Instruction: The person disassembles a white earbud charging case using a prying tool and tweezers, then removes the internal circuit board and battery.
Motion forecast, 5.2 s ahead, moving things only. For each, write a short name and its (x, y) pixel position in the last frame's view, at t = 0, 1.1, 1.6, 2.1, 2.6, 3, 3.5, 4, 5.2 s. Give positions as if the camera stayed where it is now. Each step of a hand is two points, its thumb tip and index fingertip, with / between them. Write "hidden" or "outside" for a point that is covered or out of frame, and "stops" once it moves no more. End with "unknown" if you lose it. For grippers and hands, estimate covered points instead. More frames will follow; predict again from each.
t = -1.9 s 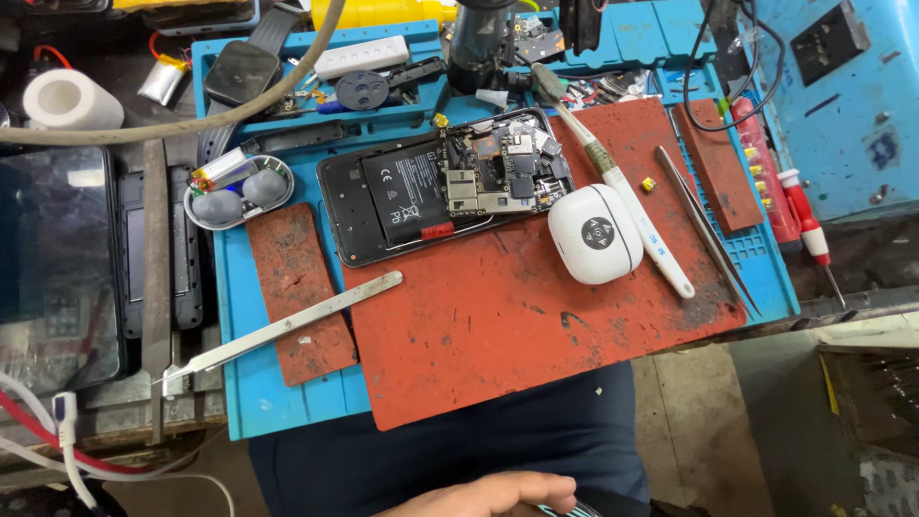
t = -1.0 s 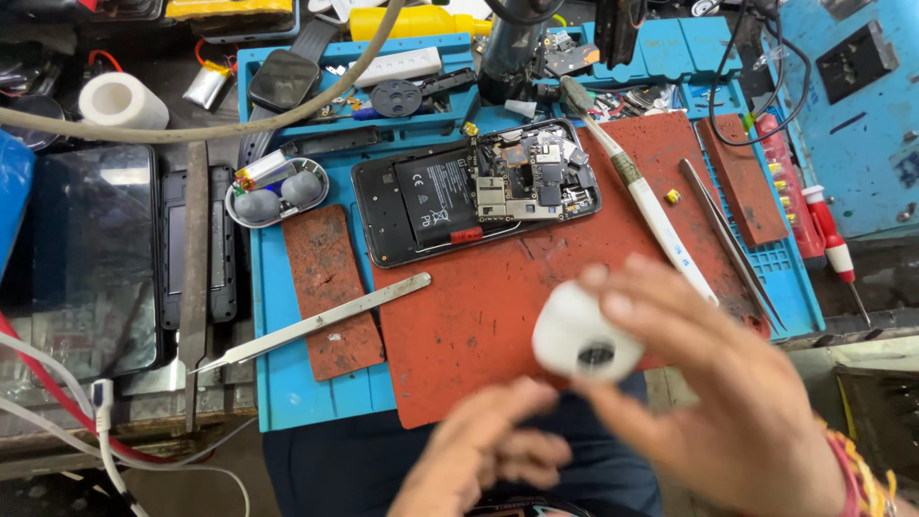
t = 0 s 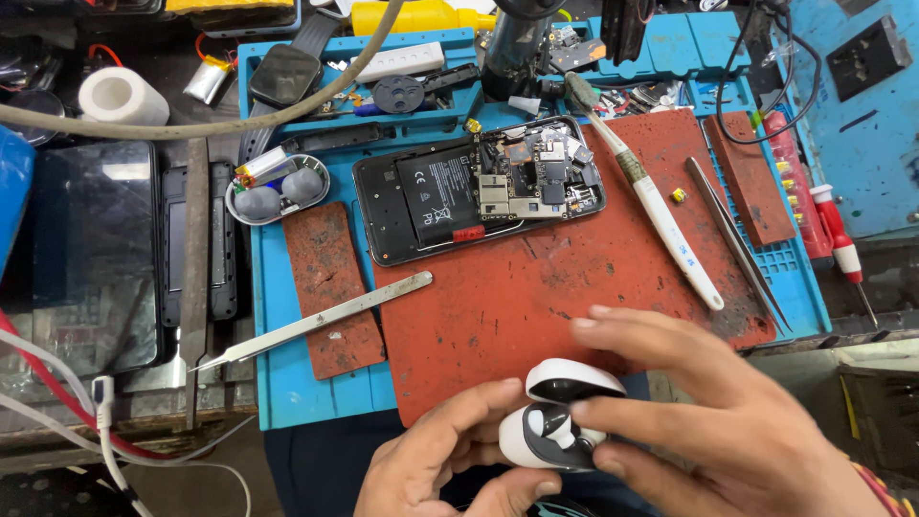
white earbud charging case: (560, 419) (524, 419) (538, 406) (503, 381) (523, 396) (492, 413) (464, 392) (466, 369) (481, 390)
white and black earbud: (589, 435) (588, 254) stops
white and black earbud: (546, 425) (531, 438) (546, 429) (643, 278) (625, 277) stops
red-handled prying knife: (797, 185) (797, 185) (797, 185) (797, 185) (797, 185) (797, 185) (797, 185) (828, 161) (604, 416)
left hand: (533, 468)/(512, 392) (524, 455)/(460, 390) (530, 439)/(497, 374) (511, 432)/(419, 318) (541, 468)/(454, 312) (501, 431)/(535, 320) (462, 366)/(509, 311) (450, 307)/(497, 301) (438, 275)/(494, 307)
right hand: (610, 464)/(591, 417) (584, 406)/(591, 358) (552, 431)/(558, 371) (643, 300)/(670, 269) (545, 438)/(581, 398) (534, 484)/(536, 444) (825, 250)/(849, 223) (808, 239)/(832, 197) (610, 434)/(588, 390)

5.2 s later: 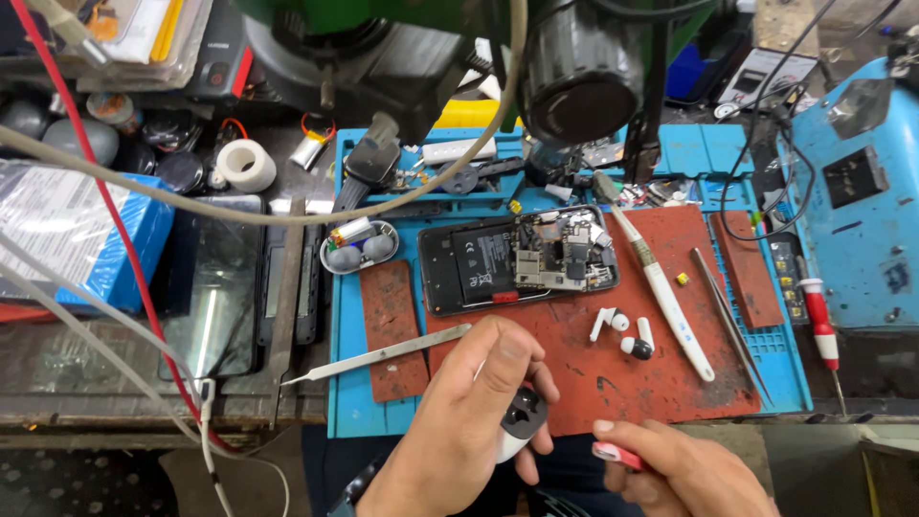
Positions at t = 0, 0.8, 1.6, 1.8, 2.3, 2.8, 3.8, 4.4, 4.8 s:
white earbud charging case: (517, 422) (503, 412) (504, 418) (505, 418) (508, 414) (510, 413) (513, 426) (513, 431) (512, 442)
red-handled prying knife: (620, 455) (598, 435) (593, 440) (591, 437) (579, 434) (577, 426) (576, 428) (576, 431) (568, 438)
left hand: (506, 335)/(540, 359) (466, 313)/(539, 362) (473, 322)/(542, 375) (476, 323)/(544, 376) (478, 321)/(546, 371) (475, 319)/(545, 368) (489, 342)/(546, 383) (500, 351)/(549, 394) (513, 360)/(557, 414)
right hand: (623, 473)/(606, 433) (616, 459)/(614, 430) (617, 459)/(633, 440) (613, 455)/(629, 435) (594, 449)/(597, 422) (591, 442)/(627, 444) (589, 452)/(636, 446) (604, 467)/(640, 453) (594, 470)/(631, 461)

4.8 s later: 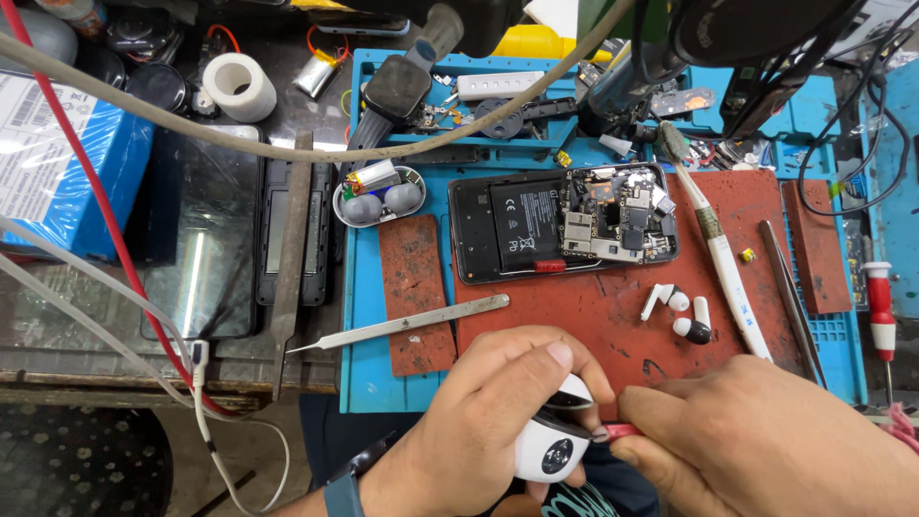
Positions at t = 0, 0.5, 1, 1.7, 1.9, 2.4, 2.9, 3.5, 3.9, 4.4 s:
white earbud charging case: (553, 432) (554, 423) (547, 432) (551, 425) (554, 422) (549, 393) (592, 406) (591, 429) stops
red-handled prying knife: (619, 432) (618, 424) (607, 423) (622, 418) (790, 417) (648, 431) (683, 450) (656, 461) (658, 466) (664, 471)
left hand: (560, 340)/(605, 403) (546, 343)/(594, 380) (542, 346)/(593, 390) (543, 345)/(597, 385) (533, 346)/(588, 368) (571, 424)/(543, 323) (597, 443)/(565, 345) (613, 477)/(633, 414) (622, 475)/(639, 414) (622, 472)/(643, 408)
right hand: (623, 456)/(661, 447) (627, 449)/(675, 445) (625, 459)/(665, 439) (628, 450)/(668, 421) (759, 425)/(764, 392) (568, 458)/(606, 364) (626, 433)/(645, 384) (654, 478)/(666, 467) (661, 484)/(680, 466) (665, 484)/(690, 473)

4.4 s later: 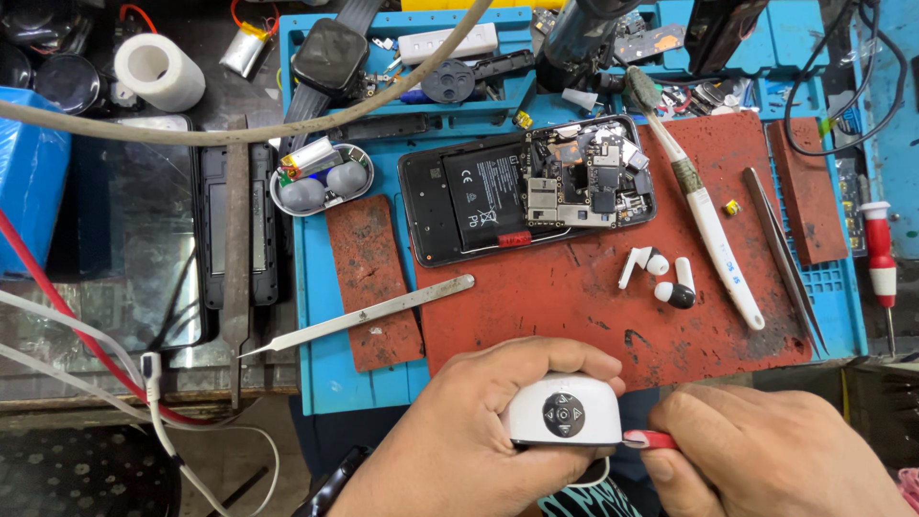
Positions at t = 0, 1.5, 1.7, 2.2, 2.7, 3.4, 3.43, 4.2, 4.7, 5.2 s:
white earbud charging case: (564, 414) (562, 417) (559, 416) (555, 414) (557, 415) (597, 394) (612, 410) (566, 376) (569, 368) (571, 366)
red-handled prying knife: (650, 439) (641, 443) (637, 443) (623, 438) (625, 439) (697, 392) (704, 393) (686, 349) (624, 397) (663, 383)
left hand: (591, 454)/(612, 384) (578, 447)/(602, 384) (575, 443)/(599, 381) (567, 438)/(591, 375) (572, 441)/(592, 376) (660, 460)/(617, 338) (650, 445)/(618, 348) (550, 284)/(600, 344) (571, 297)/(586, 329) (578, 301)/(580, 330)
right hand: (652, 453)/(678, 440) (644, 463)/(681, 438) (646, 465)/(686, 444) (636, 464)/(677, 443) (635, 461)/(661, 446) (644, 413)/(635, 371) (648, 409)/(635, 374) (693, 379)/(672, 340) (634, 413)/(644, 378) (664, 411)/(650, 364)

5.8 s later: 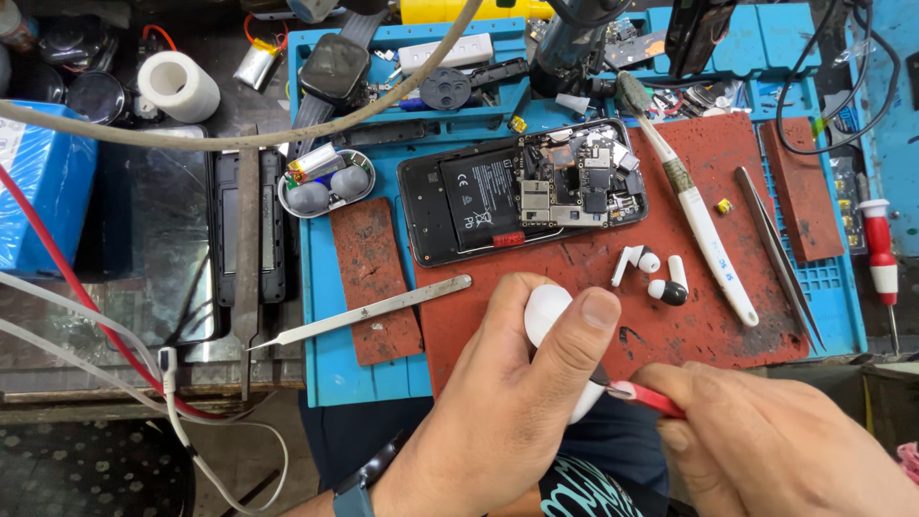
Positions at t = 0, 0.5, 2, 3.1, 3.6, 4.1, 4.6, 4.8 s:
white earbud charging case: (566, 349) (566, 345) (557, 329) (548, 333) (550, 336) (554, 340) (538, 332) (531, 333)
red-handled prying knife: (648, 398) (653, 392) (628, 391) (617, 398) (617, 399) (620, 397) (606, 392) (598, 391)
left hand: (591, 302)/(584, 320) (595, 300)/(583, 328) (597, 310)/(568, 319) (583, 308)/(573, 330) (589, 321)/(566, 334) (602, 324)/(573, 344) (572, 314)/(572, 337) (559, 310)/(566, 332)
right hand: (664, 435)/(656, 376) (669, 422)/(665, 366) (670, 428)/(680, 395) (647, 429)/(667, 391) (650, 434)/(674, 404) (687, 448)/(692, 403) (647, 423)/(659, 380) (641, 408)/(658, 386)

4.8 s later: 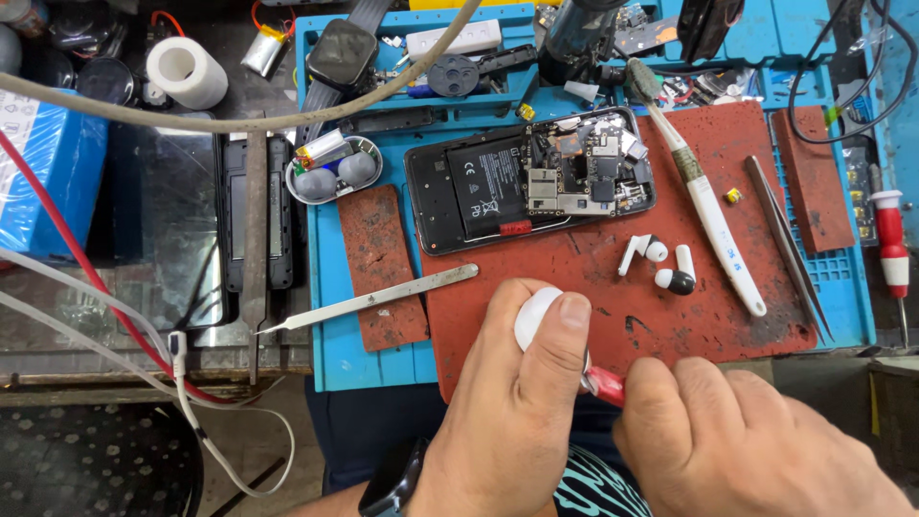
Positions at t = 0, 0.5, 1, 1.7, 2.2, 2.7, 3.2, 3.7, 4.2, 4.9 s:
white earbud charging case: (538, 325) (555, 334) (547, 351) (588, 362) (585, 382) (557, 378) (561, 382) (597, 330) (595, 355) (604, 349)
red-handled prying knife: (605, 385) (620, 396) (688, 337) (671, 365) (683, 390) (665, 384) (655, 396) (705, 353) (678, 388) (707, 387)
left hand: (567, 302)/(574, 325) (595, 321)/(585, 356) (515, 260)/(594, 330) (630, 402)/(596, 287) (612, 426)/(632, 305) (560, 332)/(608, 312) (564, 336)/(603, 324) (623, 436)/(514, 251) (603, 399)/(571, 273) (618, 401)/(571, 266)
right hand: (648, 403)/(666, 381) (684, 446)/(699, 407) (692, 359)/(683, 319) (594, 435)/(627, 311) (600, 431)/(645, 329) (610, 434)/(619, 350) (603, 442)/(622, 363) (633, 368)/(642, 355) (681, 409)/(657, 386) (698, 428)/(690, 366)

